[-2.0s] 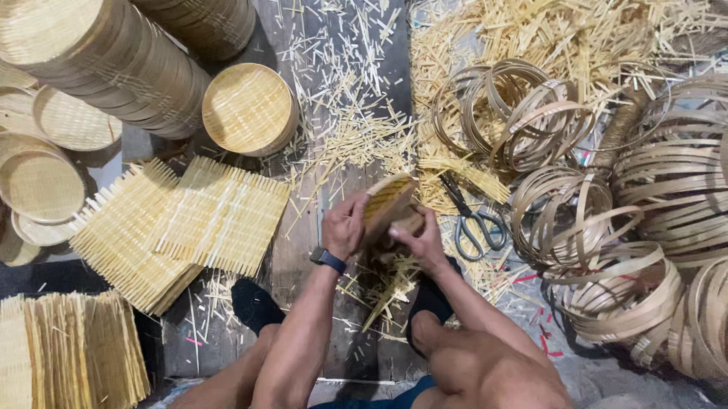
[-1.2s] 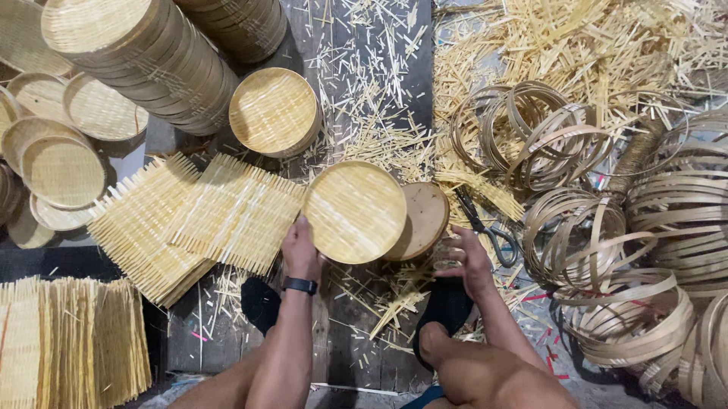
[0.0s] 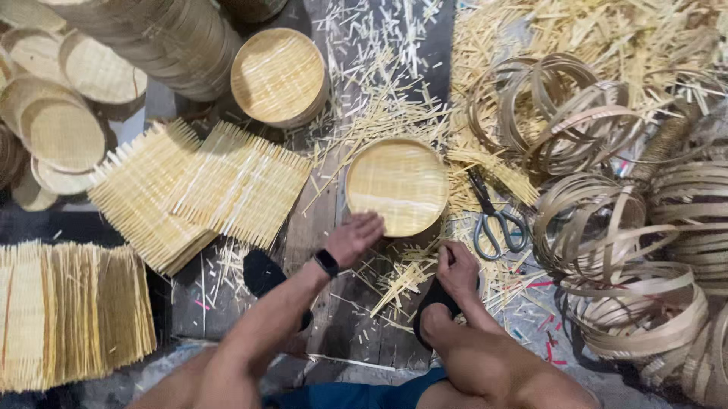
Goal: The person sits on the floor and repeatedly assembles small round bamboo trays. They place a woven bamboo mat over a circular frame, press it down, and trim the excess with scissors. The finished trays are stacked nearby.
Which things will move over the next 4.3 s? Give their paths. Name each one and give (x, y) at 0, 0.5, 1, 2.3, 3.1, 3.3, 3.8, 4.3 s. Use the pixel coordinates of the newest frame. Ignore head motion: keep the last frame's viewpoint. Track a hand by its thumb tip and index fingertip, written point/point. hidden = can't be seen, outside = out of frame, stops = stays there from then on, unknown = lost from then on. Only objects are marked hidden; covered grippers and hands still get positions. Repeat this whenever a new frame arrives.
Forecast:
round woven bamboo tray: (397, 187) (269, 67) (282, 79) stops
woven bamboo mat: (240, 184) (240, 184) (240, 184) (394, 185) (391, 197) (397, 205) stops
bamboo hoop: hidden hidden hidden hidden hidden (589, 129) (670, 147) (474, 283)
left hand: (365, 238)/(383, 224) (274, 126)/(284, 110) (292, 151)/(271, 113) (352, 193)/(341, 187) (352, 206)/(336, 197) (341, 207)/(315, 197) (314, 196)/(295, 184) (419, 156)/(434, 210)
right hand: (443, 248)/(442, 244) (438, 248)/(438, 244) (437, 246)/(437, 243) (437, 198)/(442, 192) (578, 141)/(595, 131) (590, 129)/(605, 113) outside (427, 218)/(438, 206)

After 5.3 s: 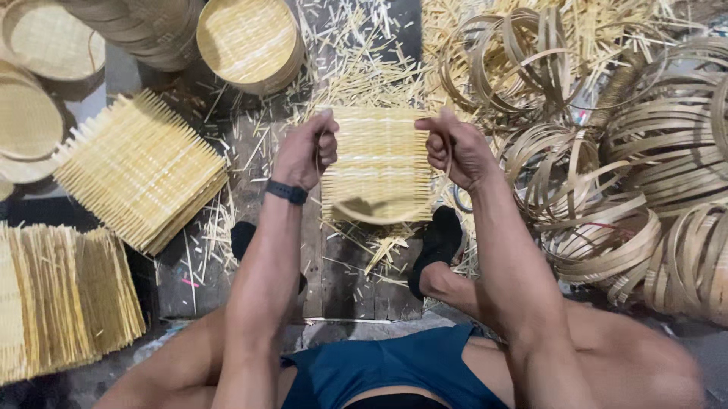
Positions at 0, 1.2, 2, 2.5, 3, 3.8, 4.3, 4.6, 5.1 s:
woven bamboo mat: (377, 164) (377, 164) (377, 164) (377, 164) (358, 143) (365, 141) (371, 146) stops
bamboo hoop: (383, 168) (365, 161) (366, 164) (366, 166) (363, 162) (366, 150) (369, 154) stops
left hand: (324, 113)/(331, 130) (319, 165)/(312, 161) (323, 176)/(315, 166) (319, 172)/(313, 166) (353, 123)/(348, 108) (353, 104)/(353, 107) (357, 105)/(355, 107) (364, 110)/(354, 121) (343, 106)/(331, 94)
right hand: (450, 110)/(424, 130) (412, 157)/(416, 149) (408, 151)/(413, 148) (410, 161)/(413, 155) (339, 211)/(342, 166) (347, 204)/(342, 167) (382, 155)/(385, 149) (392, 118)/(391, 129) (344, 99)/(351, 110)

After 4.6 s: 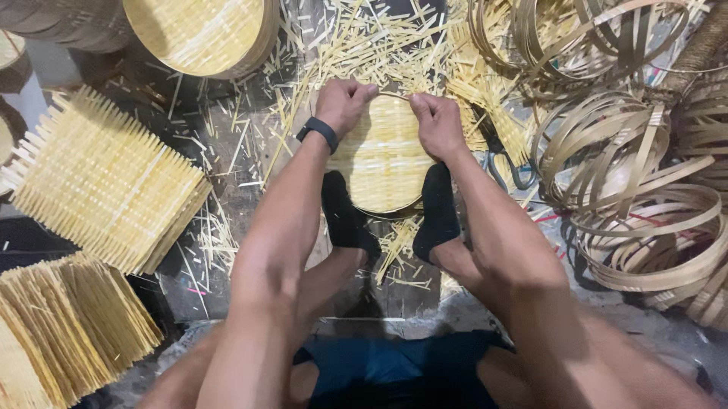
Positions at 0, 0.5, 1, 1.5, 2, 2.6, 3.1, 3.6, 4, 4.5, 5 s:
round wooden mold: hidden hidden hidden hidden hidden (385, 181) (380, 168) (402, 165) (413, 164) (425, 149) (411, 146)
woven bamboo mat: (386, 150) (387, 153) (377, 164) (391, 152) (383, 157) (385, 184) (380, 168) (402, 166) (414, 164) (426, 149) (412, 147)
bamboo hoop: (386, 153) (387, 153) (377, 166) (390, 155) (383, 159) (385, 184) (380, 168) (402, 165) (413, 164) (425, 149) (411, 146)
left hand: (375, 90)/(364, 103) (348, 90)/(331, 75) (327, 138)/(331, 145) (370, 97)/(361, 106) (383, 128)/(367, 108) (379, 247)/(385, 228) (307, 189)/(311, 181) (288, 169)/(290, 158) (315, 160)/(319, 151) (450, 173)/(409, 123) (424, 170)/(386, 122)
right hand: (413, 99)/(411, 110) (347, 85)/(359, 90) (329, 117)/(372, 131) (355, 218)/(356, 182) (404, 177)/(410, 157) (418, 208)/(429, 153) (392, 205)/(350, 166) (382, 199)/(382, 144) (387, 188)/(393, 135) (502, 162)/(522, 146) (504, 180)/(511, 171)

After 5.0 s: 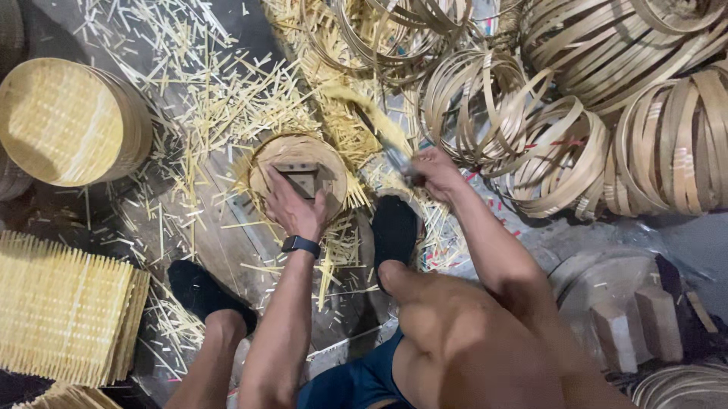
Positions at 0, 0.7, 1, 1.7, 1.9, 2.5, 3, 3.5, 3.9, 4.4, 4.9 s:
round wooden mold: (299, 180) (294, 180) (291, 178) (295, 181) (298, 182) (293, 188) (295, 184) (297, 193) (296, 194) (293, 193) (300, 199)
woven bamboo mat: (299, 180) (292, 180) (289, 178) (293, 181) (296, 182) (291, 188) (292, 184) (295, 193) (294, 194) hidden hidden
bamboo hoop: (299, 180) (294, 180) (291, 178) (295, 181) (298, 182) (293, 188) (295, 184) (297, 193) (296, 194) (293, 193) (300, 199)
scissors: (392, 150) (360, 160) (358, 151) (353, 140) (341, 138) (341, 138) (340, 139) (351, 143) (345, 142) stops
left hand: (323, 194)/(265, 169) (311, 165)/(261, 165) (314, 167)/(269, 158) (324, 188)/(287, 154) (326, 193)/(295, 154) (317, 208)/(308, 165) (324, 192)/(263, 166) (321, 217)/(290, 164) (312, 208)/(293, 163) (326, 211)/(297, 168) (323, 228)/(319, 183)
right hand: (405, 171)/(412, 159) (365, 176)/(380, 150) (370, 161)/(382, 144) (371, 145)/(382, 135) (358, 149)/(373, 132) (359, 137)/(374, 127) (358, 143)/(371, 127) (366, 140)/(378, 129) (366, 142)/(377, 131) (366, 144)/(377, 130) (357, 148)/(367, 126)

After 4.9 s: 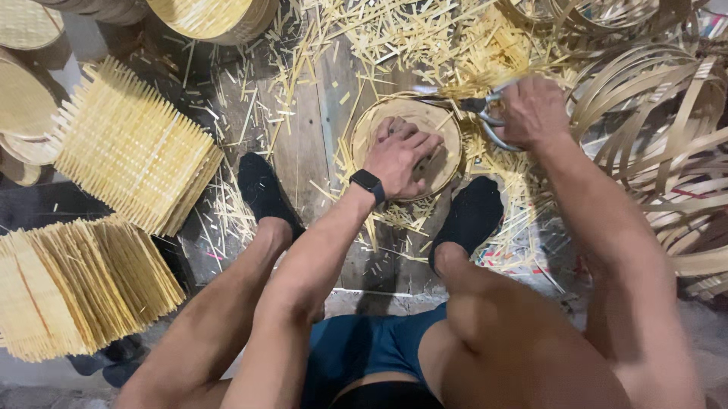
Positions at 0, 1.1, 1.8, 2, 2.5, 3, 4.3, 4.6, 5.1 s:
round wooden mold: (406, 147) (405, 152) (406, 154) (408, 155) (412, 157) (405, 158) (412, 145) (408, 134) (487, 153)
woven bamboo mat: hidden hidden hidden hidden hidden hidden (410, 130) (407, 116) (363, 126)
bamboo hoop: (406, 147) (405, 152) (406, 154) (408, 153) (412, 155) (405, 155) (410, 134) (406, 121) (362, 127)
scissors: (478, 106) (459, 106) (503, 81) (514, 82) stops
left hand: (418, 187)/(438, 140) (415, 192)/(431, 138) (420, 197)/(434, 141) (397, 115)/(389, 88) (409, 111)/(405, 98) (359, 144)/(354, 147) (399, 164)/(384, 125) (382, 129)/(381, 110) (311, 90)/(319, 100)
right hand: (488, 114)/(512, 95) (471, 119)/(502, 104) (502, 109)/(529, 99) (509, 120)/(542, 87) (449, 145)/(456, 146) (451, 166)/(455, 165) (419, 158)/(426, 137) (413, 149)/(434, 133) (533, 166)/(504, 150)

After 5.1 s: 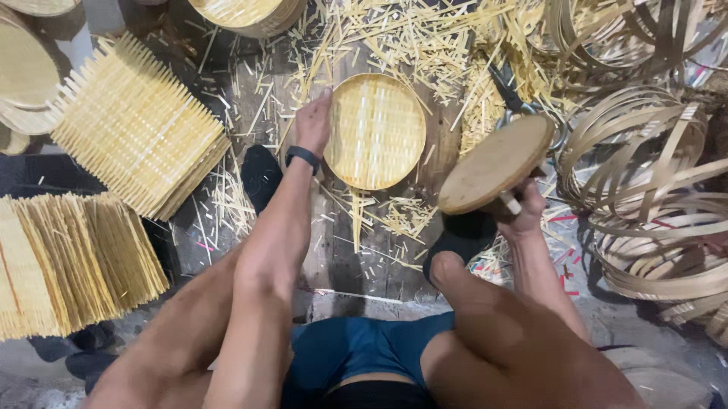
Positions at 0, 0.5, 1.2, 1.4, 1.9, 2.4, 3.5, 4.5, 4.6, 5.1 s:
round wooden mold: (496, 165) (488, 173) (484, 168) (466, 165) (402, 126) (409, 141) (388, 130) hidden hidden hidden
woven bamboo mat: (374, 131) (380, 100) outside outside stops
bamboo hoop: (374, 131) (379, 100) outside outside stops
woven bamboo mat: (139, 125) (139, 125) (139, 125) (139, 125) (139, 125) (139, 125) (196, 124) (406, 120) stops
left hand: (327, 90)/(333, 101) (385, 160)/(400, 143) (258, 32)/(267, 10) (278, 34)/outside (405, 134)/(410, 117) (209, 141)/(182, 106) (174, 166)/(173, 167) (351, 132)/(344, 122) (350, 133)/(342, 123) (349, 133)/(328, 117)
right hand: (533, 182)/(505, 166) (517, 189)/(504, 175) (518, 184)/(502, 177) (503, 180)/(480, 173) (462, 113)/(435, 110) (454, 141)/(460, 126) (445, 155)/(435, 167) (453, 140)/(460, 131) (452, 142)/(462, 134) (556, 88)/(573, 78)

